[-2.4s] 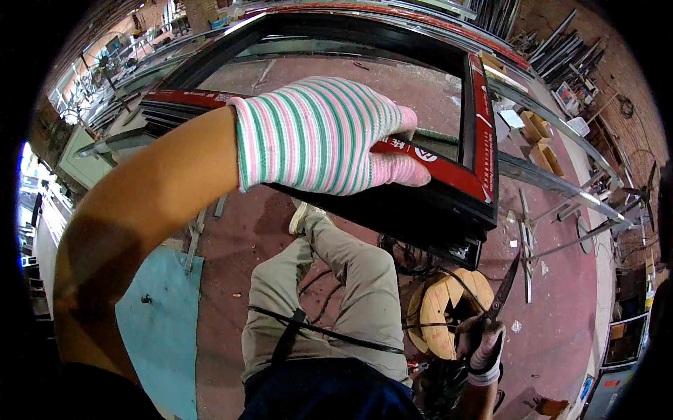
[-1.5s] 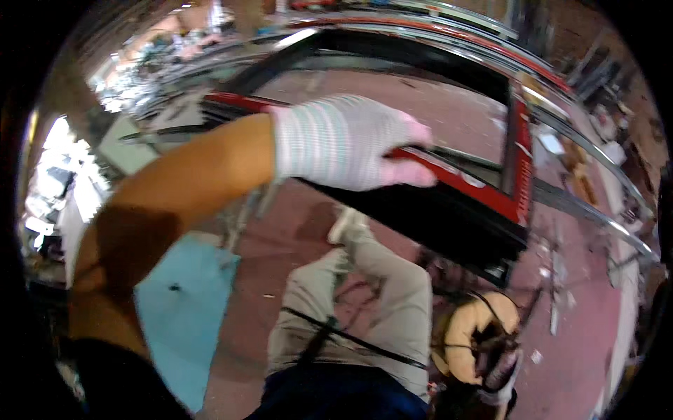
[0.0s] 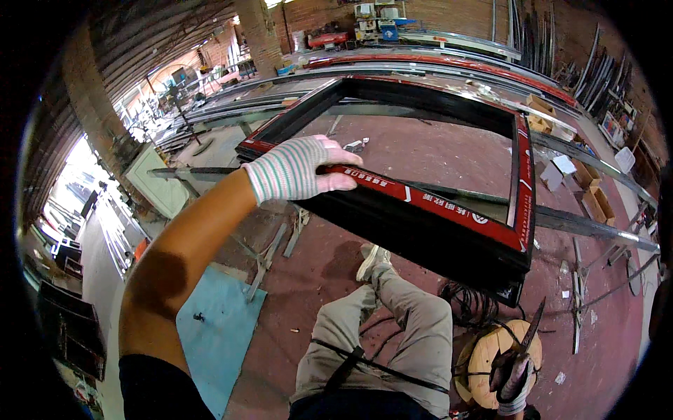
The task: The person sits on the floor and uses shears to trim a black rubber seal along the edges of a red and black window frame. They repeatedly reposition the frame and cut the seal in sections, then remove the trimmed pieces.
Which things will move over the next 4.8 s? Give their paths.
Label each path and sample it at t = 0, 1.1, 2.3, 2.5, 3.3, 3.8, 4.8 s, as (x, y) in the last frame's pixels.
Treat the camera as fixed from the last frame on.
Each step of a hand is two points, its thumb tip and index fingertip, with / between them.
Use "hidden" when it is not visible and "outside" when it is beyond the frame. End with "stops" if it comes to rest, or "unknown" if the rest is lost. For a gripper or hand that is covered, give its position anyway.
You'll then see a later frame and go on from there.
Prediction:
red and black window frame: (405, 168) (405, 169) (450, 170) (457, 176) (456, 199) stops
metal shears with black handles: (524, 349) (520, 345) (537, 346) (531, 348) (407, 377) (449, 369) (571, 348)
long black rubber seal strip: (381, 367) (381, 367) (381, 367) (381, 367) (385, 376) (392, 369) (420, 341)
left hand: (346, 187)/(356, 163) (301, 171)/(306, 147) (380, 186)/(397, 176) (386, 253)/(403, 203) (372, 377)/(377, 359) (350, 368)/(347, 362) (224, 290)/(222, 289)
right hand: (525, 351)/(505, 361) (521, 346)/(499, 359) (537, 352)/(509, 361) (524, 350)/(505, 359) (397, 383)/(411, 371) (430, 374)/(438, 368) (561, 351)/(564, 351)

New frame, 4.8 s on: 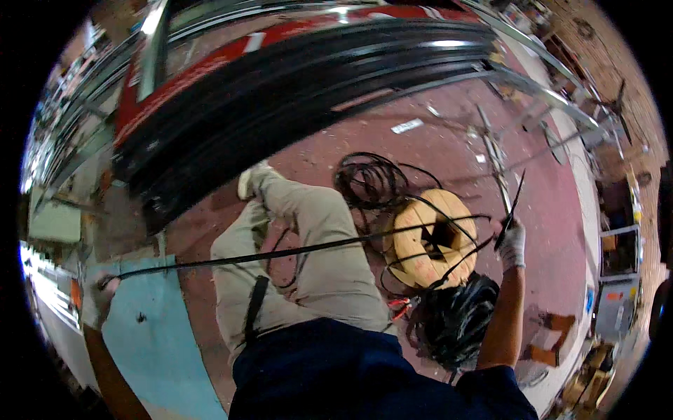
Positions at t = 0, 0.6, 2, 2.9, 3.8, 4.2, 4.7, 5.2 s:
metal shears with black handles: (509, 217) (657, 213) (413, 263) (405, 279) (366, 306) (367, 307) (363, 309) (365, 303)
long black rubber seal strip: (310, 248) (481, 262) (318, 278) (311, 284) stops
left hand: (114, 282)/(114, 282) (126, 253)/(120, 247) (277, 275)/(277, 264) (321, 291)/(321, 284) (315, 282)/(315, 287) (315, 283)/(317, 287) (315, 287)/(313, 291) (316, 289)/(314, 291)
right hand: (498, 221)/(501, 221) (629, 199)/(636, 187) (383, 292)/(387, 288) (391, 316)/(389, 299) (365, 336)/(374, 326) (364, 335)/(374, 329) (362, 338)/(374, 331) (361, 333)/(364, 327)

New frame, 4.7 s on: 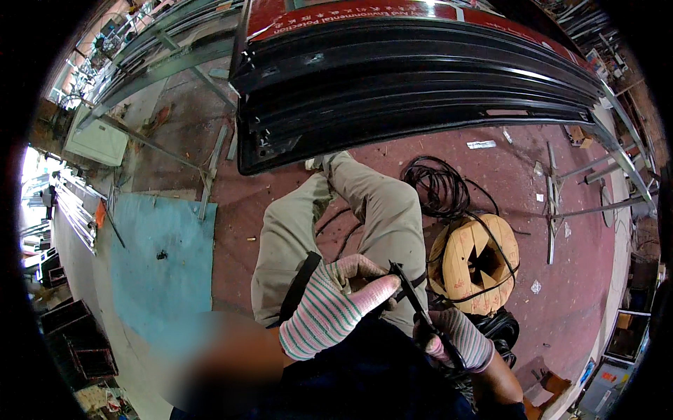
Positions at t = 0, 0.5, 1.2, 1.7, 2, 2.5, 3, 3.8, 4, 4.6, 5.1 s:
metal shears with black handles: (424, 314) (424, 308) (417, 314) (415, 315) (415, 312) (414, 315) (412, 316) (411, 315) (411, 315) (410, 318) (408, 320)
long black rubber seal strip: (392, 272) (394, 275) (399, 286) (396, 284) (397, 283) (397, 286) stops
right hand: (421, 344)/(423, 338) (415, 338)/(412, 332) (409, 346)/(409, 334) (400, 342)/(408, 336) (411, 340)/(404, 334) (408, 347)/(409, 333) (403, 349)/(407, 336) (404, 345)/(404, 337) (406, 345)/(403, 338) (402, 347)/(401, 341) (397, 349)/(399, 340)

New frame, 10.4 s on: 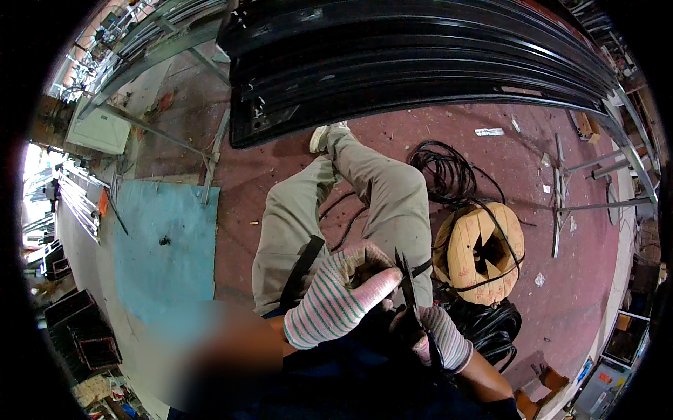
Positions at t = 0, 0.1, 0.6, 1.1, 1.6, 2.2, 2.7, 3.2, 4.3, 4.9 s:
metal shears with black handles: (412, 306) (412, 305) (410, 306) (413, 303) (426, 299) (434, 279) (442, 278) (457, 272) (602, 232) hidden
long black rubber seal strip: (400, 275) (399, 275) (399, 274) (400, 273) (400, 275) (393, 282) (400, 290) (408, 286) (446, 196) (410, 81)
left hand: (396, 274)/(392, 274) (396, 274)/(391, 273) (394, 273)/(391, 274) (396, 272)/(393, 273) (390, 273)/(394, 269) (387, 273)/(392, 263) (394, 278)/(395, 266) (397, 272)/(399, 259) (393, 209)/(404, 163) (199, 86)/(182, 43)
right hand: (404, 338)/(400, 333) (404, 337)/(400, 333) (396, 338)/(397, 327) (403, 338)/(399, 331) (432, 333)/(400, 324) (388, 313)/(393, 295) (409, 316)/(410, 300) (421, 304)/(428, 307) (475, 241)/(503, 196) (497, 116)/(493, 57)

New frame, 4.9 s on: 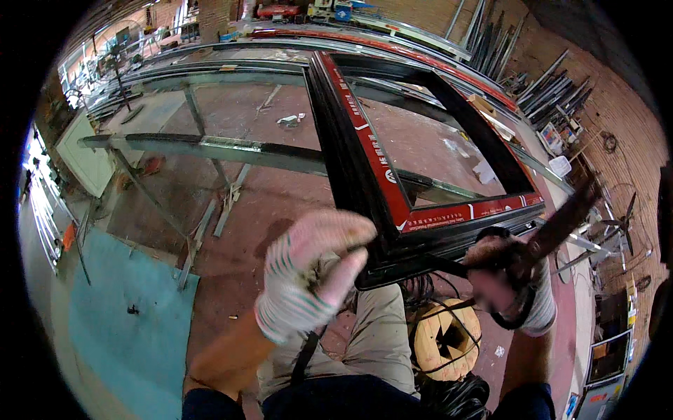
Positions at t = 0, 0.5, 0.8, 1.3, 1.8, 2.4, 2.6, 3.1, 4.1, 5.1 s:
red and black window frame: (415, 163) (406, 158) (405, 157) (398, 159) (428, 166) (416, 163) (416, 159) (411, 156) (430, 166) (435, 169)
metal shears with black handles: (531, 252) (484, 216) (459, 216) (439, 213) (453, 219) (436, 213) (441, 218) (438, 229) (499, 218) (494, 212)
long black rubber seal strip: (442, 266) (429, 257) (415, 247) (410, 252) (426, 263) (423, 260) (421, 260) (419, 256) (479, 269) (480, 273)
left hand: (357, 257)/(362, 234) (379, 231)/(407, 195) (386, 231)/(409, 196) (386, 237)/(416, 201) (417, 247)/(432, 219) (388, 218)/(412, 200) (375, 213)/(400, 184) (387, 239)/(409, 199) (423, 231)/(402, 202) (426, 218)/(405, 206)
right hand: (471, 279)/(473, 258) (447, 254)/(453, 240) (431, 247)/(442, 225) (426, 253)/(437, 227) (439, 251)/(454, 227) (428, 241)/(447, 207) (429, 246)/(451, 216) (429, 249)/(461, 230) (481, 239)/(490, 226) (477, 231)/(488, 221)

